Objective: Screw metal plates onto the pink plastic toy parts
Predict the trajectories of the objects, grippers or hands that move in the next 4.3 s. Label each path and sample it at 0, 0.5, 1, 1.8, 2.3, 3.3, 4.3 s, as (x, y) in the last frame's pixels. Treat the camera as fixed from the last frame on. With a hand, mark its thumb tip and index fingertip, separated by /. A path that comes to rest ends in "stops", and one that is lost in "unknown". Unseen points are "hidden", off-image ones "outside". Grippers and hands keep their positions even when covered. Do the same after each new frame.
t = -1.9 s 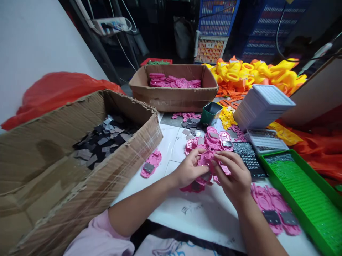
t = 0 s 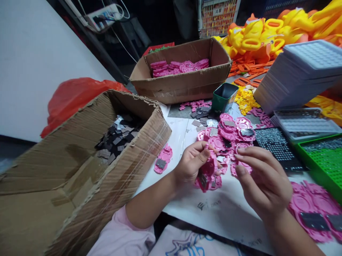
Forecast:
pink toy shell with gray plate: (207, 169) (180, 132) (179, 135) (178, 139) stops
pink toy shell with black plate: hidden (218, 146) (218, 146) (207, 147) (195, 145) (215, 164) (217, 173)
left hand: (211, 150)/(214, 153) (184, 130)/(182, 126) (185, 129)/(187, 128) (216, 152)/(213, 135) (188, 135)/(197, 125) (217, 145)/(229, 156) (220, 162)/(232, 161)
right hand: (236, 168)/(238, 160) (234, 165)/(236, 157) (278, 150)/(275, 144) (256, 123)/(265, 118) (247, 114)/(252, 114) (225, 150)/(226, 146) (230, 162)/(220, 161)

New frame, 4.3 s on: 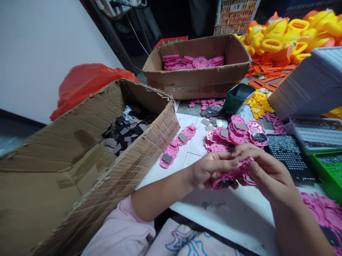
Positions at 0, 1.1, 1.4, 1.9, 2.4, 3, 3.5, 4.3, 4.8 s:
pink toy shell with black plate: (234, 174) (198, 177) (201, 182) (193, 163) (222, 163) (242, 167) (241, 166) (240, 165) (235, 167)
left hand: (237, 163)/(246, 163) (204, 167)/(235, 171) (212, 169)/(236, 171) (203, 142)/(229, 150) (222, 141)/(241, 148) (232, 149)/(237, 149) (234, 151)/(231, 150) (237, 151)/(231, 157) (238, 156)/(230, 152)
right hand: (246, 164)/(235, 162) (201, 113)/(207, 108) (202, 112)/(208, 108) (206, 97)/(207, 99) (240, 157)/(243, 145) (242, 157)/(244, 150) (239, 159)/(243, 152) (239, 162)/(242, 154) (235, 163)/(242, 157)

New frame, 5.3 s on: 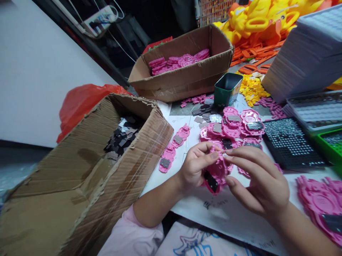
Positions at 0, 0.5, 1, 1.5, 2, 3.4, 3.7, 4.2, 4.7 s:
pink toy shell with black plate: (216, 173) (214, 175) (181, 139) (185, 130) hidden (178, 138) stops
pink toy shell with black plate: hidden hidden (217, 146) (217, 146) (217, 146) (224, 142) (211, 154) (210, 157) (213, 160)
left hand: (219, 154)/(219, 153) (214, 157)/(218, 158) (185, 127)/(185, 126) (183, 127)/(186, 125) (203, 136)/(202, 131) (212, 144)/(214, 144) (201, 137)/(202, 130) (214, 144)/(227, 141) (220, 149)/(233, 146)
right hand: (227, 174)/(229, 160) (233, 174)/(230, 161) (233, 167)/(230, 157) (229, 171)/(226, 162) (255, 153)/(250, 145) unknown

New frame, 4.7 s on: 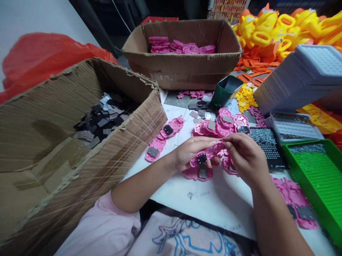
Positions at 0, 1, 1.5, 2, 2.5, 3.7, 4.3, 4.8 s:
pink toy shell with black plate: (207, 154) (208, 164) (208, 167) (207, 165) (206, 168) (204, 169) (191, 175) (181, 163)
left hand: (217, 144)/(227, 143) (225, 154)/(224, 157) (226, 150)/(218, 159) (222, 149)/(219, 157) (224, 153)/(219, 165) (222, 148)/(219, 162) (202, 153)/(213, 169) (184, 142)/(201, 154)
right hand: (226, 145)/(224, 142) (223, 152)/(220, 149) (221, 153)/(217, 151) (221, 152)/(218, 150) (220, 155)/(219, 154) (226, 150)/(218, 147) (193, 104)/(190, 101) (178, 104)/(182, 99)

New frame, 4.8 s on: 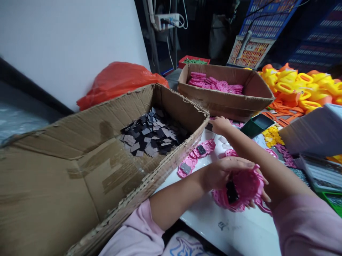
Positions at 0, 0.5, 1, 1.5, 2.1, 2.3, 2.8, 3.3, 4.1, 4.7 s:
pink toy shell with black plate: (243, 188) (247, 188) (253, 187) (261, 192) (260, 192) (257, 192) (261, 196) (246, 177) (218, 147) (215, 144)
left hand: (249, 169)/(260, 183) (261, 169)/(267, 181) (261, 169)/(260, 171) (268, 175)/(268, 174) (273, 178)/(265, 183) (266, 177)/(262, 185) (275, 183)/(264, 185) (255, 160)/(247, 164) (222, 143)/(222, 139) (213, 141)/(216, 140)
right hand: (209, 127)/(212, 123) (235, 131)/(236, 127) (268, 182)/(270, 170) (268, 186)/(271, 176) (266, 187)/(273, 182) (265, 191)/(278, 188) (272, 199)/(283, 193) (284, 199)/(288, 195) (269, 196)/(270, 191) (264, 200)/(265, 196)

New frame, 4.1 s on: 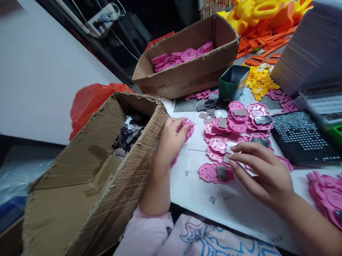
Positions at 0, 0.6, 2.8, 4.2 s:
pink toy shell with gray plate: (218, 127) (218, 127) (216, 128) (222, 143)
left hand: (186, 125)/(187, 120) (186, 125)/(191, 122) (211, 139)/(213, 137) (209, 136)/(233, 144)
right hand: (234, 163)/(231, 158) (232, 168)/(229, 165) (264, 98)/(274, 95) (261, 132)/(253, 128)

